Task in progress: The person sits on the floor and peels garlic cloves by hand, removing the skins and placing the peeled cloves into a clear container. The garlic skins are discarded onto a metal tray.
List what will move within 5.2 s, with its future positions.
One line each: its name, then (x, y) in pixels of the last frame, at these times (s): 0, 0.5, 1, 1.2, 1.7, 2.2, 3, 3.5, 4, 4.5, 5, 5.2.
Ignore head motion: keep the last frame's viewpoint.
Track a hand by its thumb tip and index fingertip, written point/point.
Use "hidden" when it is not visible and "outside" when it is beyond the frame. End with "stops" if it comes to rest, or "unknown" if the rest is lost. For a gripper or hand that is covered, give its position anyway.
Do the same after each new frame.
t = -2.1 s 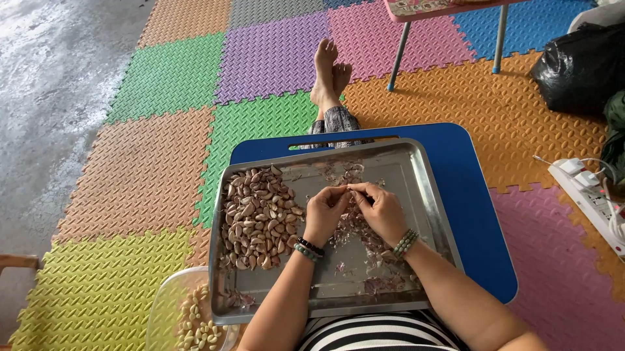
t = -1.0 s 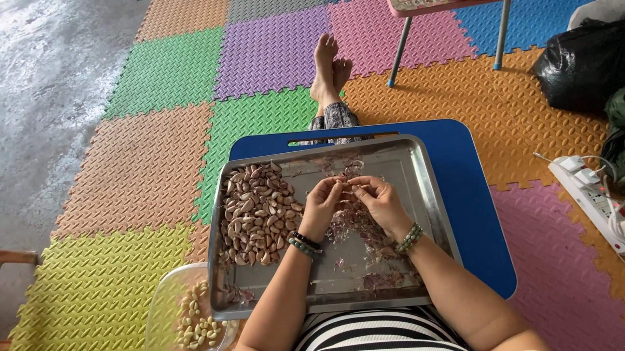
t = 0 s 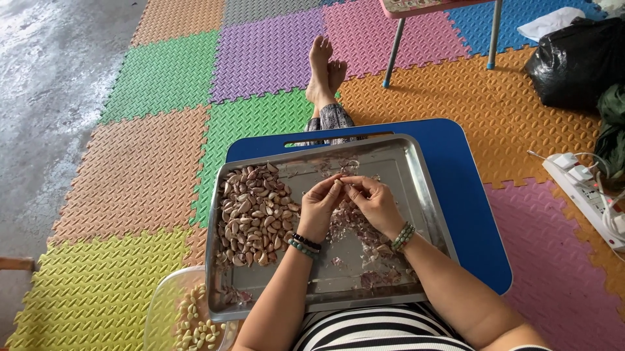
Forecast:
left hand: (340, 184)/(340, 174) (342, 186)/(342, 176) (344, 189)/(337, 178) (340, 187)/(338, 181) (328, 181)/(329, 176) (337, 186)/(335, 179) (341, 186)/(337, 179) (341, 187)/(340, 175) (323, 181)/(324, 171) (341, 188)/(337, 179) stops

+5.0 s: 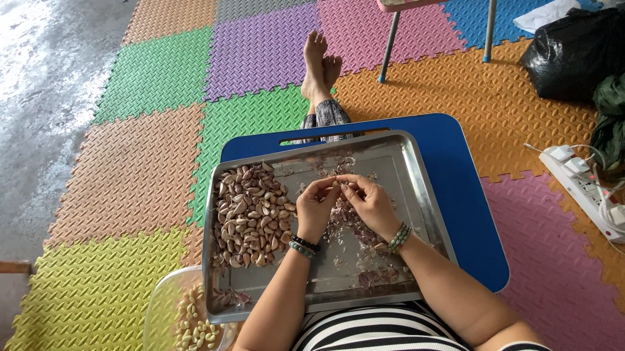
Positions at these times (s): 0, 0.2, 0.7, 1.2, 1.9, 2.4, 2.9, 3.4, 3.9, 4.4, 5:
right hand: (343, 187)/(338, 180) (342, 187)/(337, 180) (343, 185)/(336, 182) (347, 182)/(342, 180) (353, 180)/(348, 178) (343, 190)/(341, 182) (348, 177)/(346, 174) (344, 183)/(340, 178) (343, 181)/(340, 179) (357, 177)/(350, 171) (344, 186)/(337, 181)

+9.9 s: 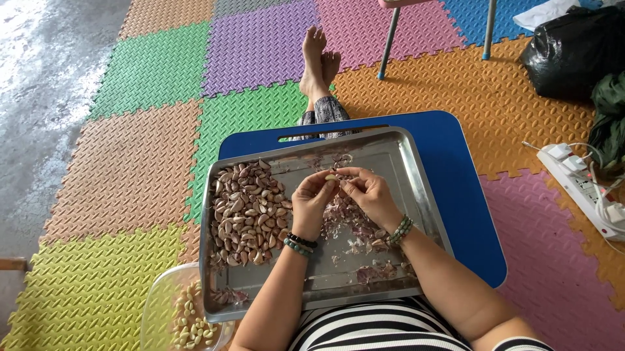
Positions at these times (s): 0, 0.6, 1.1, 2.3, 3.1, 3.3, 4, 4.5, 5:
right hand: (342, 184)/(338, 174) (355, 173)/(349, 170) (341, 180)/(336, 176) (345, 178)/(340, 177) (340, 185)/(337, 177) (341, 183)/(338, 178) (342, 184)/(337, 177) (348, 176)/(344, 173) (340, 183)/(338, 178)

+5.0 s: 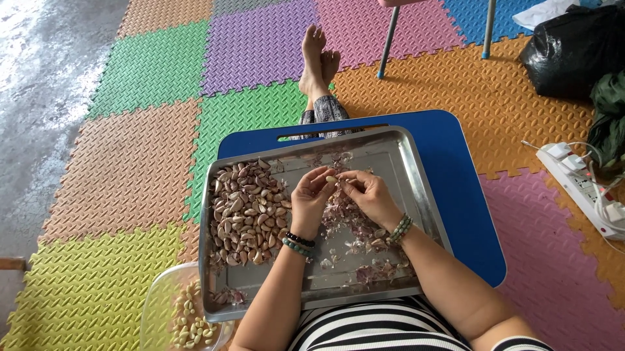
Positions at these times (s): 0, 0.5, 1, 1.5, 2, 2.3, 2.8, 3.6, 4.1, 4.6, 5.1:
garlic clove: (332, 179) (331, 180) (331, 180) (332, 181) (332, 180) (331, 179) (331, 179) (331, 180) (332, 178) (333, 179) (248, 188)
left hand: (334, 181)/(325, 167) (334, 181)/(325, 167) (334, 182)/(325, 167) (336, 183)/(326, 167) (337, 183)/(327, 167) (335, 183)/(325, 166) (334, 183)/(324, 166) (336, 185)/(326, 167) (337, 184)/(325, 166) (336, 184)/(325, 167) (251, 192)/(238, 177)
right hand: (340, 182)/(338, 177) (340, 182)/(336, 175) (342, 184)/(334, 176) (347, 181)/(340, 176) (344, 182)/(338, 177) (349, 178)/(343, 175) (342, 181)/(337, 177) (341, 184)/(340, 175) (354, 172)/(347, 167) (343, 180)/(337, 173) (348, 179)/(343, 173)

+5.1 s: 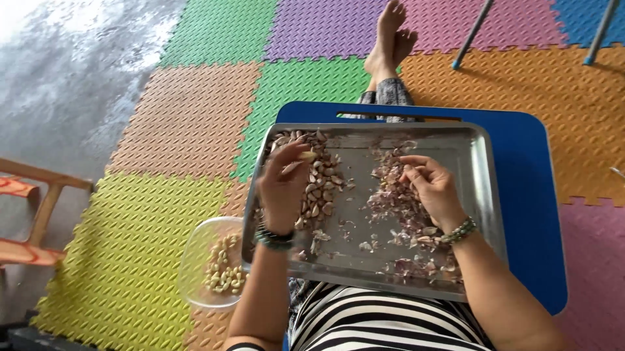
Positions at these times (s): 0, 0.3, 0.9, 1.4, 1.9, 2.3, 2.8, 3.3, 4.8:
garlic clove: hidden hidden (323, 209) (330, 194) (394, 159) (385, 167) stops
left hand: (309, 160)/(300, 143) (214, 220)/(203, 208) (323, 218)/(318, 216) (327, 203)/(324, 204) (390, 163)/(386, 160) (383, 172)/(382, 167) (384, 175)/(381, 173) (388, 174)/(384, 171) (389, 169)/(386, 165)
right hand: (408, 168)/(404, 160) (407, 166)/(402, 160) (406, 167)/(401, 161) (407, 167)/(402, 163) (408, 167)/(403, 159) (395, 175)/(389, 168) stops

